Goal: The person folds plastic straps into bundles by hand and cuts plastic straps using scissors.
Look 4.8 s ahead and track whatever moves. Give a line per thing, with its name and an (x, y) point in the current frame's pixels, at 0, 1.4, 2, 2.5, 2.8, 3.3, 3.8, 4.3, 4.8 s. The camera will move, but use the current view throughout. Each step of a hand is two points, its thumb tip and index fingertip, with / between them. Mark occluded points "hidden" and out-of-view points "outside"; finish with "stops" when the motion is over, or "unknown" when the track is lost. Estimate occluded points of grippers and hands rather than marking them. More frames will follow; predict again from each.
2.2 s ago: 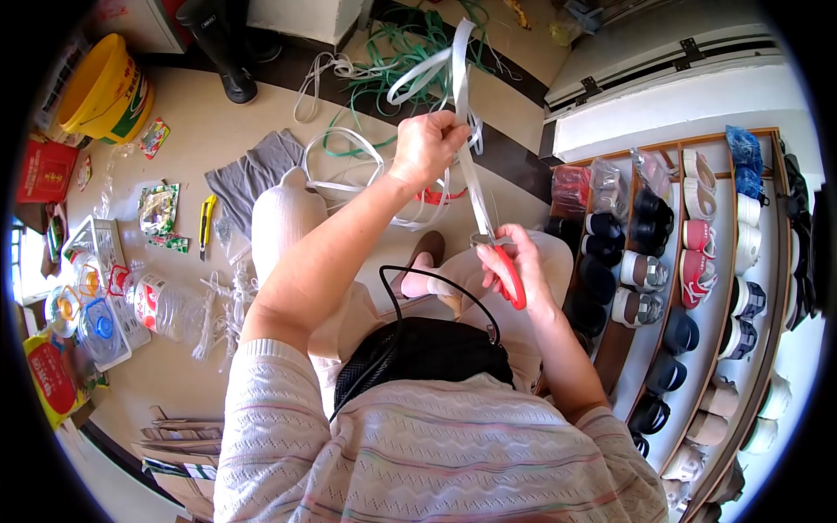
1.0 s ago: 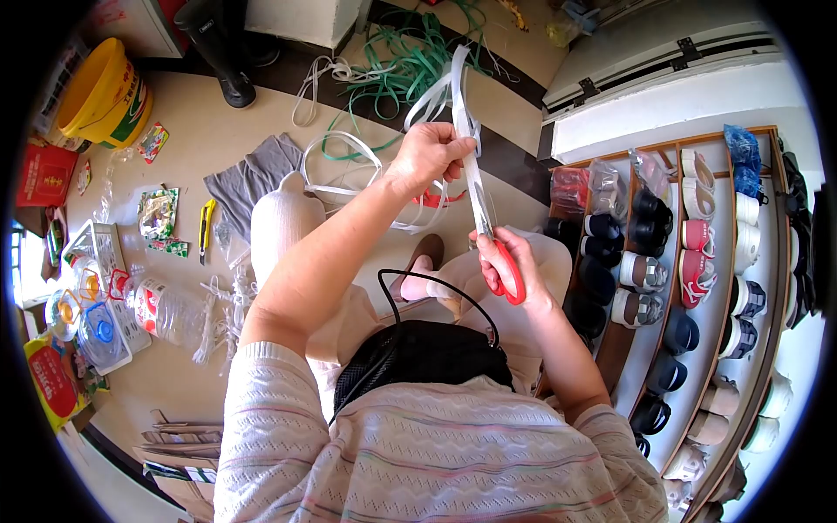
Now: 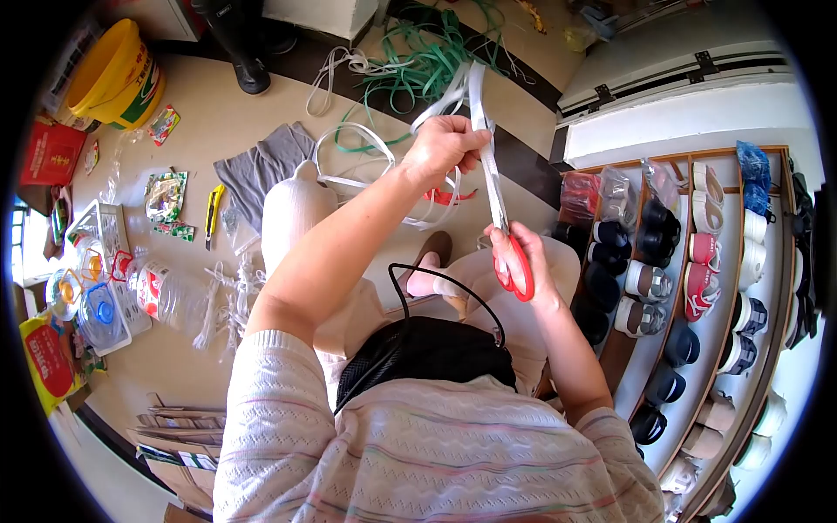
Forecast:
left hand: (490, 134)/(481, 146) (485, 125)/(482, 129) (492, 135)/(487, 138) (490, 140)/(485, 139) (493, 138)/(487, 138) stops

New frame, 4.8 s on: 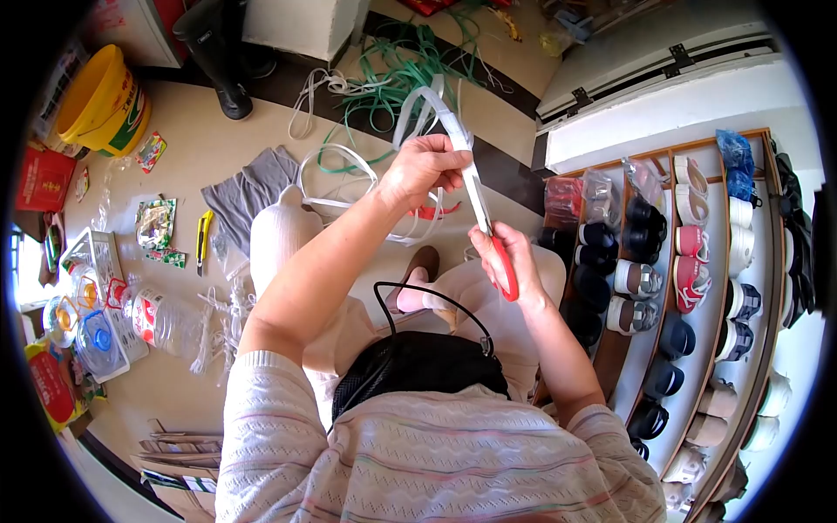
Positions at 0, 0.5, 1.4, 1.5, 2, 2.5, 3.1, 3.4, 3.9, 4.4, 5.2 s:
red-handled scissors: (492, 237) (491, 232) (491, 225) (490, 226) (492, 226) (493, 226) (496, 213) (492, 213) stops
left hand: (468, 154)/(463, 159) (465, 151)/(460, 155) (469, 155)/(464, 161) (465, 150)/(464, 157) (470, 152)/(473, 158) (461, 133)/(472, 153) (473, 144)/(482, 148) (461, 124)/(470, 129) (465, 129)/(472, 135) (459, 127)/(458, 137) (465, 134)/(460, 145)
right hand: (474, 234)/(473, 242) (472, 228)/(474, 239) (475, 221)/(475, 233) (473, 223)/(474, 236) (476, 225)/(475, 235) (475, 224)/(476, 234) (477, 208)/(473, 212) (472, 209)/(472, 214) (469, 207)/(472, 218) (470, 214)/(475, 224) (471, 210)/(473, 225)

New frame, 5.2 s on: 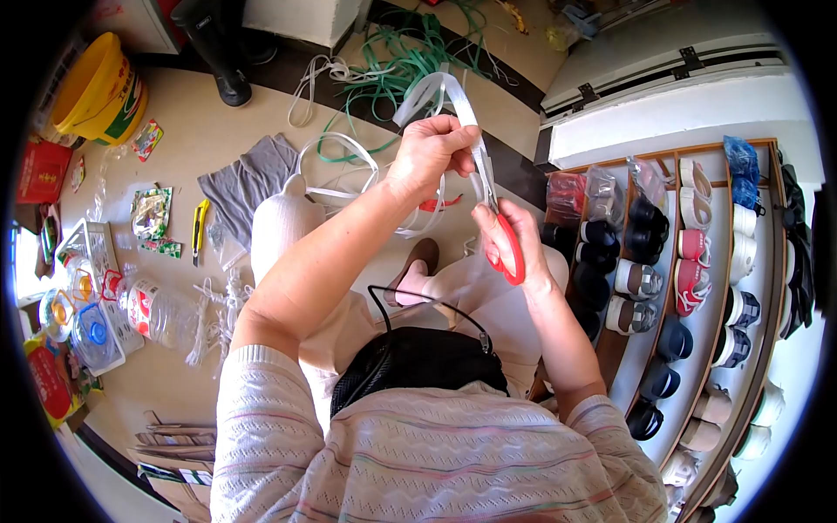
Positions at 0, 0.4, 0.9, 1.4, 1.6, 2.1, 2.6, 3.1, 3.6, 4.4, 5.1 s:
red-handled scissors: (497, 216) (491, 222) (493, 220) (492, 226) (496, 222) (497, 217) (502, 221) (500, 225) (498, 229) (502, 223) (506, 240)
long white plastic strap: (471, 128) (464, 125) (466, 127) (463, 126) (466, 128) (470, 132) (470, 133) (472, 135) (463, 128) (471, 133) (477, 146)
left hand: (475, 128)/(470, 140) (465, 114)/(467, 121) (473, 125)/(469, 134) (462, 114)/(463, 119) (468, 121)/(466, 126) (478, 133)/(472, 138) (475, 125)/(469, 133) (480, 130)/(472, 137) (470, 114)/(461, 122) (487, 140)/(477, 146) (489, 153)/(479, 154)
right hand: (478, 208)/(479, 223) (472, 218)/(472, 227) (475, 214)/(475, 225) (473, 224)/(473, 229) (477, 218)/(476, 225) (478, 212)/(480, 222) (483, 217)/(481, 222) (482, 220)/(484, 233) (482, 224)/(480, 235) (487, 218)/(479, 226) (481, 238)/(499, 219)

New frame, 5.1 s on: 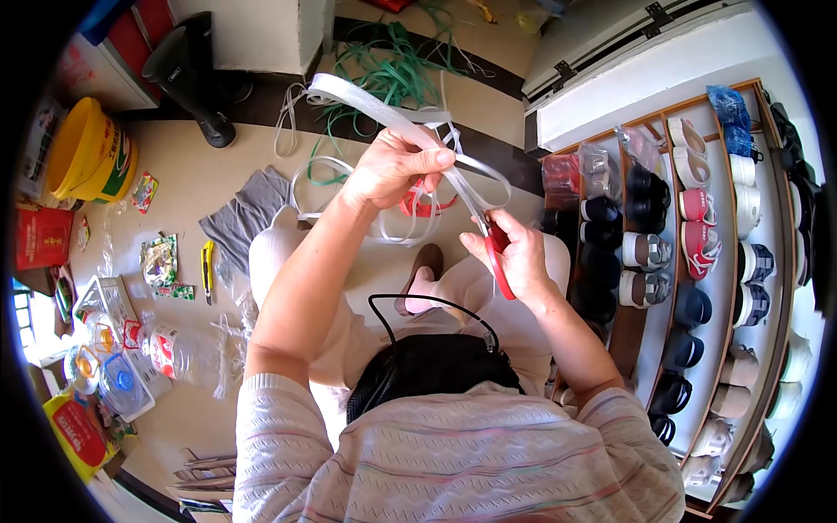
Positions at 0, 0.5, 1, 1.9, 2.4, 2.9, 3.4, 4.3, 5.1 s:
red-handled scissors: (488, 237) (485, 239) (484, 235) (482, 237) (480, 230) (478, 225) stops
left hand: (448, 155)/(441, 158) (455, 154)/(447, 161) (450, 151)/(442, 158) (442, 137)/(437, 152) (447, 141)/(441, 157) (450, 142)/(446, 155) (443, 135)/(445, 143) (438, 130)/(434, 144) (431, 126)/(432, 138)
right hand: (462, 239)/(478, 217) (465, 241)/(471, 237) (460, 238)/(470, 242) (461, 241)/(469, 246) (457, 229)/(466, 237) (454, 224)/(461, 229) (452, 223)/(454, 224) stops

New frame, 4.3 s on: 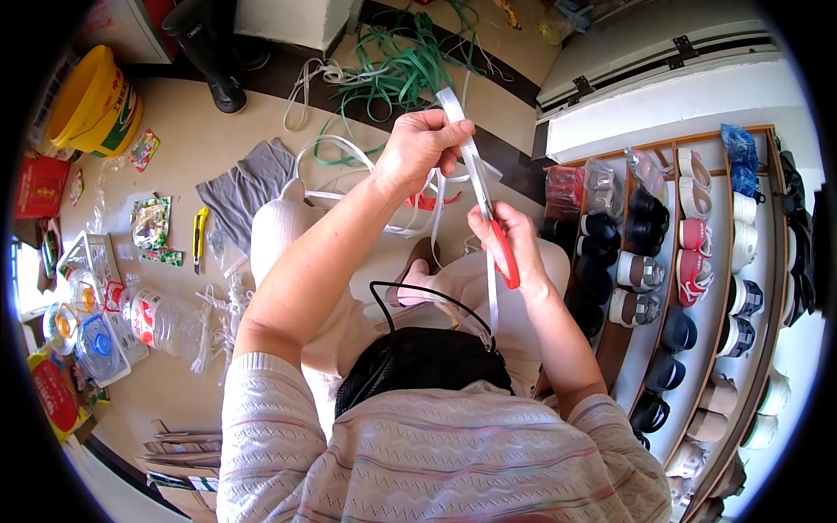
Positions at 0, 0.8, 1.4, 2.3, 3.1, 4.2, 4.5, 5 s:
red-handled scissors: (492, 221) (493, 220) (495, 226) (498, 237) (499, 226) stops
left hand: (472, 124)/(465, 137) (464, 119)/(463, 131) (463, 118)/(466, 125) (466, 119)/(467, 130) (470, 126)/(464, 126) (474, 132)/(462, 126) (474, 131)/(462, 127) (456, 108)/(450, 112)
right hand: (468, 217)/(472, 218) (471, 213)/(474, 219) (472, 223)/(477, 228) (474, 237)/(481, 241) (477, 221)/(479, 226) (475, 222)/(476, 219) (476, 219)/(484, 232) (475, 222)/(481, 224)

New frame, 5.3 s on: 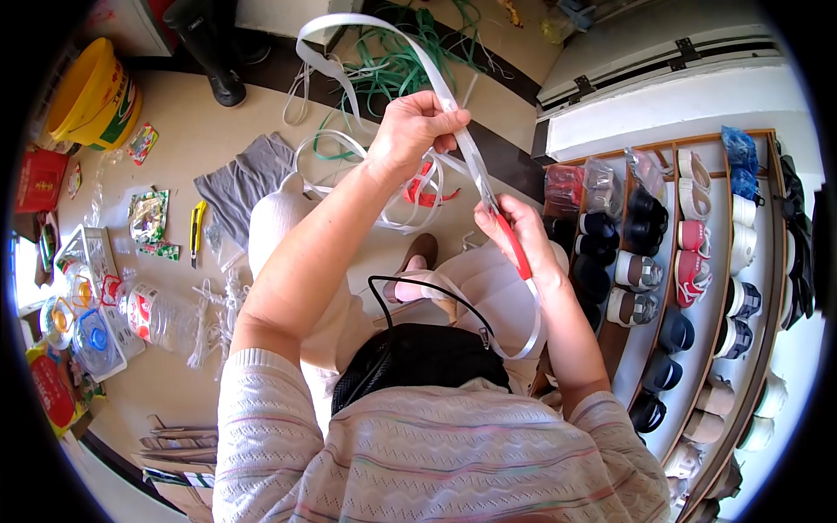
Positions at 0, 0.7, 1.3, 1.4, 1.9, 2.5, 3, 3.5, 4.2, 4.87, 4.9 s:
right hand: (474, 216)/(481, 218) (473, 219)/(483, 228) (474, 216)/(480, 219) (476, 216)/(482, 224) (472, 214)/(480, 222) (466, 211)/(471, 214) (467, 207)/(467, 206) (467, 206)/(467, 211) (478, 205)/(468, 210) (474, 207)/(474, 219) (474, 208)/(474, 221)

